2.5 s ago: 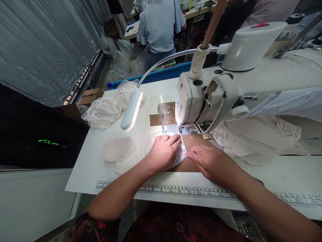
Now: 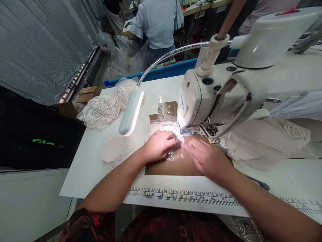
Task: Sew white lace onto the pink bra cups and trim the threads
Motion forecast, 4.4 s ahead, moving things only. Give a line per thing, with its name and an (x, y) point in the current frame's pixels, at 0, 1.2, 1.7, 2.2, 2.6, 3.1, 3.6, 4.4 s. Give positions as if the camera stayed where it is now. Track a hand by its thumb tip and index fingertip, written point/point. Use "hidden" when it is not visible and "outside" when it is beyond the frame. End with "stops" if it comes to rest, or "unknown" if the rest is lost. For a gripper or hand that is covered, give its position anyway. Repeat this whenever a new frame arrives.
pink bra cup with white lace: (164, 134) (164, 132) (162, 130) (163, 130) (171, 151) (171, 153) (170, 152) (169, 144)
left hand: (176, 145)/(179, 144) (172, 145)/(182, 141) (169, 139)/(180, 135) (171, 139)/(174, 132) (178, 148)/(175, 146) (178, 151)/(180, 143) (178, 149)/(181, 141) (173, 148)/(179, 146)
right hand: (195, 151)/(184, 147) (196, 147)/(184, 143) (194, 144)/(182, 138) (194, 146)/(183, 139) (195, 146)/(184, 142) (194, 148)/(184, 145) (196, 147)/(185, 143) (191, 153)/(184, 152)

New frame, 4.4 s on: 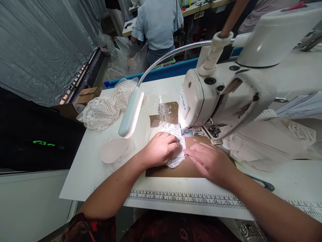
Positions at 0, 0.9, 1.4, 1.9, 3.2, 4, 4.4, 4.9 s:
pink bra cup with white lace: (170, 145) (171, 145) (168, 139) (167, 133) stops
left hand: (174, 149)/(180, 147) (175, 148)/(183, 141) (174, 146)/(182, 139) (172, 143)/(180, 135) (174, 142)/(178, 143) (180, 151)/(184, 144) (179, 150)/(182, 143) (178, 150)/(178, 148)
right hand: (193, 154)/(185, 153) (197, 148)/(185, 145) (196, 146)/(185, 142) (195, 146)/(183, 140) (194, 148)/(183, 144) (197, 147)/(187, 143) (196, 145)/(186, 141) (193, 152)/(183, 147)

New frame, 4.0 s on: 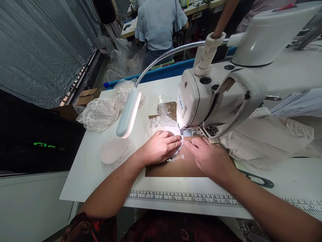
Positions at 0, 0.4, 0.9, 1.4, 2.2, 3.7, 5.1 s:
pink bra cup with white lace: (166, 133) (165, 134) (166, 133) (165, 133) (165, 132) (164, 127) (152, 123)
pink bra cup with white lace: (117, 152) (117, 152) (117, 152) (117, 152) (117, 152) (117, 152) (133, 181)
left hand: (179, 151)/(183, 143) (178, 150)/(181, 143) (177, 150)/(177, 148) (176, 150)/(177, 149) (180, 147)/(182, 143) (179, 145)/(182, 140) (125, 172)/(126, 169)
right hand: (196, 146)/(186, 142) (195, 145)/(185, 140) (192, 151)/(182, 147) (191, 153)/(182, 151) (193, 151)/(183, 150) (194, 144)/(183, 137) (189, 147)/(183, 142)

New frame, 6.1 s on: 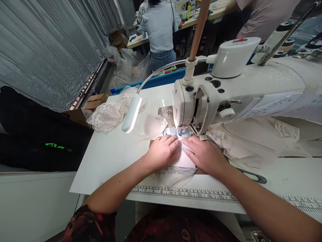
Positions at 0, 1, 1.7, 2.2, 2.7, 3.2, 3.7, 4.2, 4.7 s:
pink bra cup with white lace: (176, 161) (169, 151) (167, 151) (166, 149) (166, 147) (166, 146) (167, 146) (167, 143) (165, 139)
left hand: (180, 152)/(181, 142) (180, 155)/(182, 144) (177, 154)/(179, 144) (176, 149)/(179, 140) (174, 147)/(180, 142) (172, 146)/(178, 144) (174, 145)/(181, 140) (173, 144)/(180, 138) (172, 141)/(177, 134)
right hand: (187, 147)/(183, 142) (193, 143)/(185, 142) (192, 146)/(182, 144) (191, 144)/(181, 140) stops

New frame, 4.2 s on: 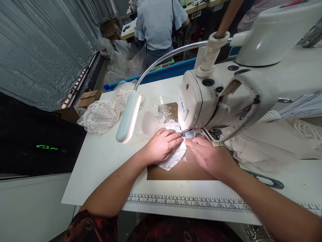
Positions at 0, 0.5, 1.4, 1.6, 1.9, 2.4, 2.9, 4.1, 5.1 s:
pink bra cup with white lace: (169, 146) (168, 141) (167, 139) (167, 139) (167, 139) (168, 138) (167, 138) (167, 138) (164, 133)
left hand: (177, 147)/(184, 140) (176, 144)/(180, 135) (180, 149)/(173, 151) (177, 146)/(172, 152) (177, 147)/(173, 151) (181, 157)/(185, 145) (179, 155)/(183, 147) (179, 156)/(186, 149) (177, 144)/(183, 137)
right hand: (195, 146)/(186, 143) (194, 146)/(184, 140) (195, 150)/(184, 149) (195, 150)/(184, 150) (197, 149)/(184, 147) (198, 149)/(186, 146) (195, 153)/(186, 150) (195, 154)/(189, 154) (197, 147)/(187, 144)

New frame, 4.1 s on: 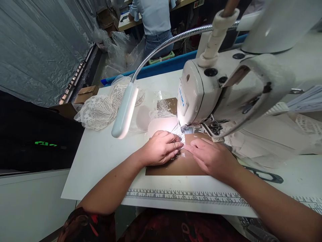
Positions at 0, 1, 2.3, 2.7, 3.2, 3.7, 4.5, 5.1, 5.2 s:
pink bra cup with white lace: (166, 134) (163, 129) (165, 142) (166, 139) (163, 132) (160, 127) (171, 166) (173, 173) (173, 175)
dark thread snips: (262, 174) (262, 174) (262, 174) (262, 174) (262, 174) (262, 174) (238, 171) (236, 174) (220, 170)
left hand: (178, 152)/(184, 144) (176, 140)/(182, 132) (181, 150)/(184, 142) (181, 147)/(184, 137) (176, 140)/(182, 132) (174, 136)/(175, 126) (170, 169)/(176, 153) (174, 152)/(171, 152) (176, 155)/(173, 154)
right hand: (193, 150)/(188, 150) (196, 143)/(186, 140) (191, 158)/(187, 157) (192, 154)/(187, 153) (189, 149)/(183, 144) (186, 147)/(181, 140) (249, 182)/(231, 168) (238, 180)/(219, 162) (219, 172)/(202, 156)

